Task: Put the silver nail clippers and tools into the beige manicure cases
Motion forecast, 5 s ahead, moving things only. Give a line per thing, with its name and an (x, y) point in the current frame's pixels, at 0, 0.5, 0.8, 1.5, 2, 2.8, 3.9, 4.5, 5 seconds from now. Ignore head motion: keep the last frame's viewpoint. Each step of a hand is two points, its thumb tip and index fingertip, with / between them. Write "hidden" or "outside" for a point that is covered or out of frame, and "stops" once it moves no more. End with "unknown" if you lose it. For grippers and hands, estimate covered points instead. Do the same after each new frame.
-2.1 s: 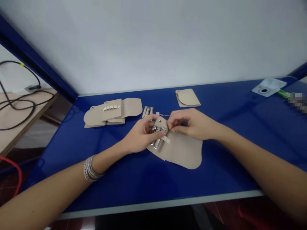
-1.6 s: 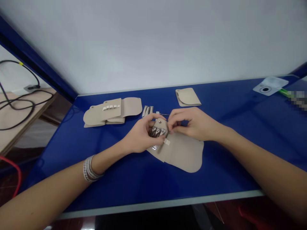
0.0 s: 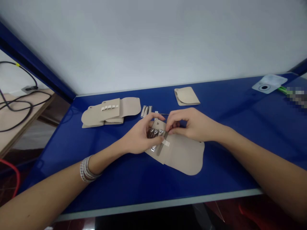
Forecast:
beige manicure case: (173, 148) (173, 151) (173, 152) (171, 136) (170, 133) (170, 133) (169, 134) (163, 137) (163, 139)
flat silver nail file: (162, 144) (162, 142) (163, 143) (162, 134) (162, 131) (162, 131) (161, 132) hidden hidden
thin silver manicure pick: (164, 114) (164, 114) (166, 115) (169, 103) (170, 110) (166, 128) (165, 132) hidden hidden
left hand: (165, 140)/(166, 121) (162, 144)/(166, 123) (161, 144)/(167, 125) (163, 135)/(159, 115) (163, 132)/(157, 116) (162, 132)/(157, 115) (162, 133)/(157, 115) (166, 140)/(161, 116) (162, 120)/(160, 126)
right hand: (172, 131)/(168, 133) (172, 115)/(169, 113) (172, 117)/(171, 115) (176, 105)/(169, 105) (167, 114)/(168, 101) (164, 126)/(163, 118) (174, 111)/(171, 109) (172, 129)/(163, 118) (170, 133)/(163, 124)

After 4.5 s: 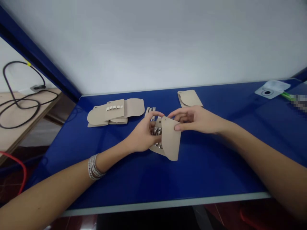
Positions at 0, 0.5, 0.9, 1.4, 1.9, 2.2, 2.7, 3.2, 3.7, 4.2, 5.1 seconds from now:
beige manicure case: (167, 138) (168, 140) (168, 144) (169, 147) (169, 138) (137, 105) (101, 86) hidden hidden hidden (114, 104)
beige manicure case: (125, 109) (125, 109) (125, 109) (125, 109) (125, 109) (122, 109) (119, 110) (156, 80) (133, 90) (140, 113) (142, 126)
left hand: (171, 140)/(165, 117) (167, 121)/(164, 127) (168, 126)/(166, 129) (170, 127)/(169, 131) (171, 127)/(169, 131) (139, 91)/(139, 102) (104, 73)/(104, 85) unknown
right hand: (177, 130)/(167, 120) (175, 133)/(167, 125) (169, 129)/(168, 127) (170, 128)/(170, 130) (169, 118)/(171, 122) (172, 108)/(172, 113) (132, 117)/(127, 107) (164, 79)/(162, 83) (152, 111)/(137, 105) (152, 107)/(147, 105) (158, 114)/(155, 109)

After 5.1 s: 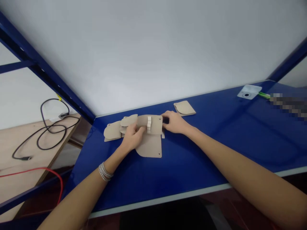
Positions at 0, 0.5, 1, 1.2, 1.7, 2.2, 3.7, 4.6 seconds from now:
beige manicure case: (150, 135) (146, 135) (135, 125) (138, 127) (151, 134) (151, 136) (148, 138) (148, 138)
silver nail clipper: hidden (160, 122) (158, 123) (161, 114) (154, 120) (153, 126) (151, 126) (150, 126)
left hand: (144, 126)/(146, 129) (138, 124)/(136, 131) (127, 119)/(126, 125) (131, 119)/(132, 122) (145, 123)/(144, 119) (149, 127)/(144, 121) stops
right hand: (161, 124)/(158, 120) (160, 123)/(159, 119) (161, 121)/(159, 122) (164, 114)/(163, 115) (157, 119)/(156, 119) (155, 127)/(155, 126) stops

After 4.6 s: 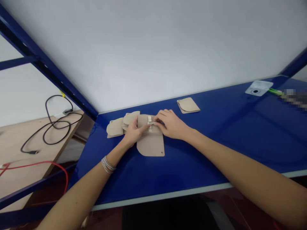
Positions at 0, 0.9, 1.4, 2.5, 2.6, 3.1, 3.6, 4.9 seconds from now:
silver nail clipper: (152, 123) (151, 123) (149, 124) (148, 124) (148, 124) (148, 124) (148, 124) (144, 124)
left hand: (151, 124)/(149, 118) (150, 124)/(146, 117) (152, 126)/(148, 118) (151, 125)/(150, 118) (151, 126)/(150, 118) (150, 126)/(149, 118) (151, 122)/(146, 116) (148, 123)/(143, 113)
right hand: (155, 123)/(156, 123) (157, 123)/(157, 123) (155, 125)/(155, 124) (155, 124)/(154, 124) (155, 123)/(154, 124) (157, 119)/(156, 120) (171, 112)/(168, 111) (164, 112)/(164, 111)

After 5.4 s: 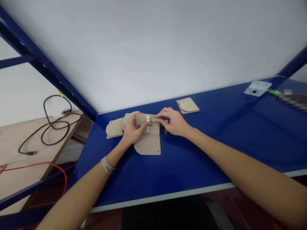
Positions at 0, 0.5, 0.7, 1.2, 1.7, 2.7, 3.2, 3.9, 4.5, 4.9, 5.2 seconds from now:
beige manicure case: (147, 134) (148, 134) (148, 134) (147, 136) (148, 137) (149, 140) (149, 141) (150, 138) (150, 138) stops
silver nail clipper: (145, 125) (149, 125) (149, 124) (149, 125) (150, 126) (152, 130) (151, 130) (151, 129) (151, 128) stops
left hand: (149, 122)/(145, 115) (148, 122)/(145, 115) (148, 122)/(145, 115) (148, 122)/(146, 116) (149, 122)/(147, 119) (151, 125)/(148, 125) (148, 123)/(147, 125) (148, 124)/(146, 119) stops

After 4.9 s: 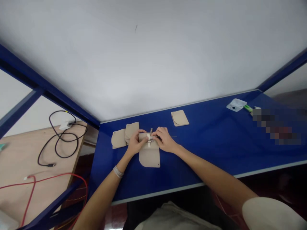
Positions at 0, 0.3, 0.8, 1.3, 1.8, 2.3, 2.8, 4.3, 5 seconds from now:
beige manicure case: (150, 149) (150, 148) (151, 149) (151, 149) (151, 150) (149, 151) (149, 150) (153, 150) (150, 160)
silver nail clipper: (150, 141) (148, 141) (150, 141) (150, 141) (150, 141) (148, 142) (148, 141) (150, 142) (149, 150)
silver nail clipper: (153, 137) (153, 136) (153, 137) (152, 137) (152, 137) (150, 138) (150, 138) (147, 139) (146, 146)
left hand: (148, 138)/(146, 133) (146, 136)/(145, 132) (147, 138)/(145, 132) (147, 137)/(146, 133) (147, 137)/(146, 133) (147, 137)/(146, 133) (146, 137)/(146, 133) (150, 143)/(150, 137) (152, 148)/(153, 145)

